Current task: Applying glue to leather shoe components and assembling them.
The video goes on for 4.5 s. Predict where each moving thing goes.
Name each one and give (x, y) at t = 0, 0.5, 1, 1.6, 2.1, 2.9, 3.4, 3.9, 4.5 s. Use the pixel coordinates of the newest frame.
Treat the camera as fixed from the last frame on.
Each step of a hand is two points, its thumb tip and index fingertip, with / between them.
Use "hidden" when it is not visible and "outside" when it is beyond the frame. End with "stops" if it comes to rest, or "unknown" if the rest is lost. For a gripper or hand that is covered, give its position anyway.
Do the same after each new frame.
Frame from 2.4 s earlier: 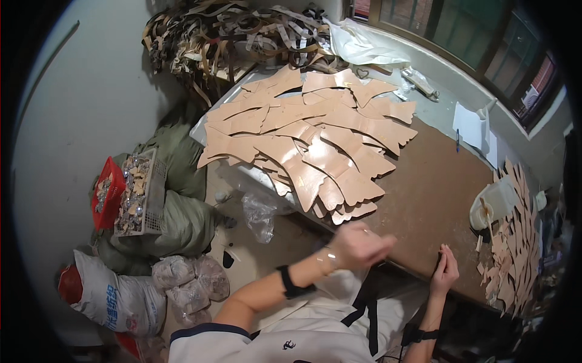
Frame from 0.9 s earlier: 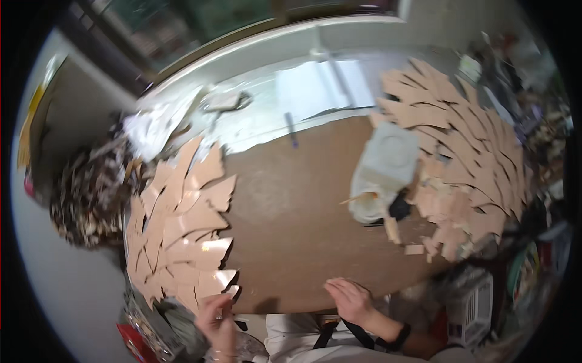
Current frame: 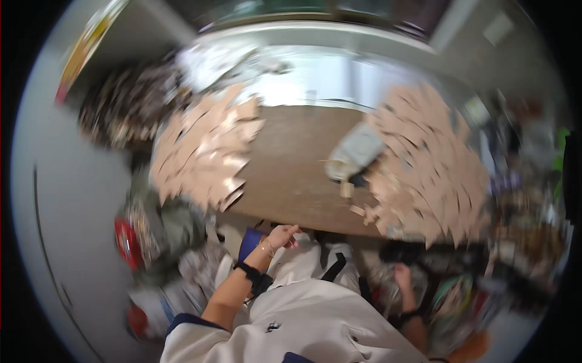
clear plastic bag: (200, 213) (200, 213) (209, 245) (281, 248) (353, 254) (362, 243) (383, 215) (409, 187) (460, 190)
bunch of tan leather shoe pieces: hidden hidden hidden hidden (485, 229) (471, 227) (472, 219) (457, 207) (464, 181)
left hand: (295, 227)/(297, 234) (219, 220)/(210, 224) (222, 268)/(227, 265) (288, 269)/(253, 235) (282, 250)/(287, 228) (423, 284)/(411, 272) (444, 288)/(419, 268) (455, 276)/(427, 257) (482, 240)/(476, 224)
right hand: (393, 266)/(391, 262) (325, 223)/(323, 221) (249, 239)/(230, 236) (298, 253)/(288, 244) (438, 240)/(437, 229) (468, 226)/(467, 227) (469, 221)/(468, 223) (457, 208)/(468, 201) (461, 183)/(474, 185)

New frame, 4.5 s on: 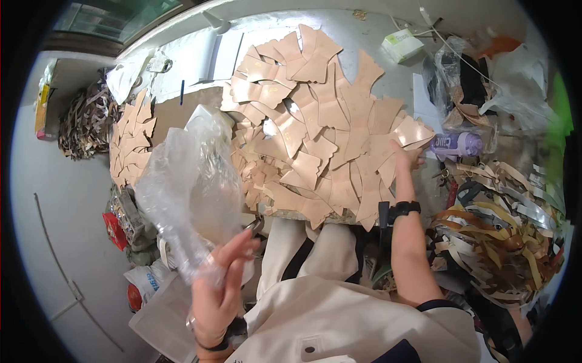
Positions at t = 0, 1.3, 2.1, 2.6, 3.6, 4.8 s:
clear plastic bag: (191, 186) (363, 112) (376, 67) stops
bunch of tan leather shoe pieces: (402, 141) (386, 90) (395, 71) stops
bunch of tan leather shoe pieces: (371, 191) (371, 191) (402, 212) (369, 132) (414, 168) (411, 183)
bunch of tan leather shoe pieces: (298, 203) (298, 203) (313, 208) (315, 182) (264, 127) (314, 188)
left hand: (242, 264)/(244, 236) (303, 171)/(269, 99) (301, 222)/(299, 218) (317, 185)/(306, 183) (274, 122)/(272, 119) (320, 186)/(317, 181)
right hand: (390, 144)/(416, 146) (389, 65)/(381, 62) (399, 211)/(408, 200) (365, 139)/(382, 128) (407, 161)/(411, 146) (407, 189)/(407, 176)

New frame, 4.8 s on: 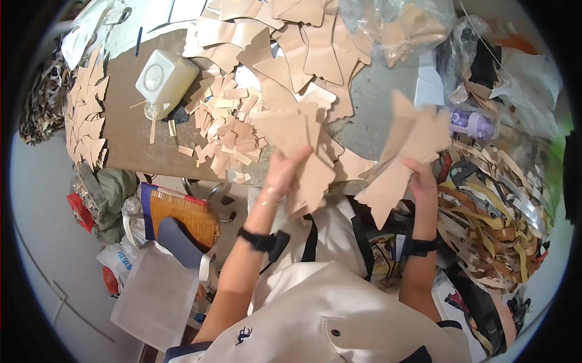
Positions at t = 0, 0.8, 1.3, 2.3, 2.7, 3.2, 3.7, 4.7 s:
clear plastic bag: (397, 25) (397, 25) (397, 25) (397, 25) (397, 25) (397, 25) (397, 25) outside
bunch of tan leather shoe pieces: (406, 154) (447, 215) (427, 148) outside outside outside hidden hidden
bunch of tan leather shoe pieces: (298, 150) (353, 169) (284, 157) outside outside outside hidden hidden
large bunch of tan leather shoe pieces: (250, 23) (250, 23) (250, 23) (262, 28) (260, 14) (243, 8) outside outside
left hand: (308, 150)/(303, 142) (352, 196)/(362, 176) (318, 155)/(322, 133) (222, 53)/(208, 73) (235, 29)/(219, 41) (240, 20)/(240, 23) outside outside
right hand: (405, 161)/(404, 146) (457, 189)/(448, 189) (424, 144)/(418, 127) outside/(438, 3) (310, 11)/(323, 4) (262, 15)/(272, 8) outside outside/(383, 2)

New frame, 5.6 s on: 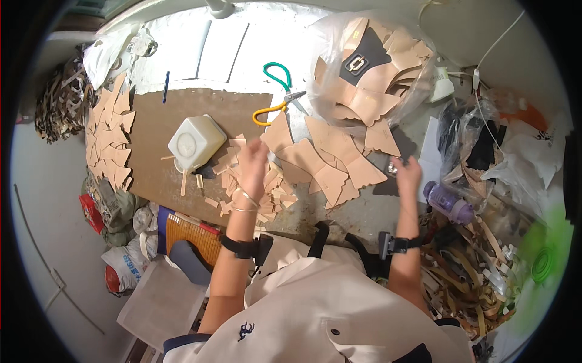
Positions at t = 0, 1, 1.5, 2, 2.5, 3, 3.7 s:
clear plastic bag: (368, 71) (368, 71) (357, 53) (376, 73) (404, 93) (359, 236) (340, 230)
bunch of tan and black leather pieces: (336, 162) (324, 199) (410, 114) (387, 66) (405, 108) (351, 276) (333, 262)
pair of tan and black buckled leather pieces: (380, 136) (380, 136) (380, 136) (380, 136) (380, 136) (380, 136) (375, 110)
left hand: (274, 145)/(268, 138) (327, 206)/(327, 199) (356, 99)/(319, 54) (349, 103)/(345, 85) (313, 55)/(321, 48) (309, 306)/(303, 262) (293, 291)/(270, 243)
right hand: (395, 162)/(402, 161) (333, 206)/(342, 181) (418, 110)/(415, 97) (410, 137)/(414, 113) (502, 205)/(502, 196) (432, 206)/(432, 193) (385, 117)/(386, 93)

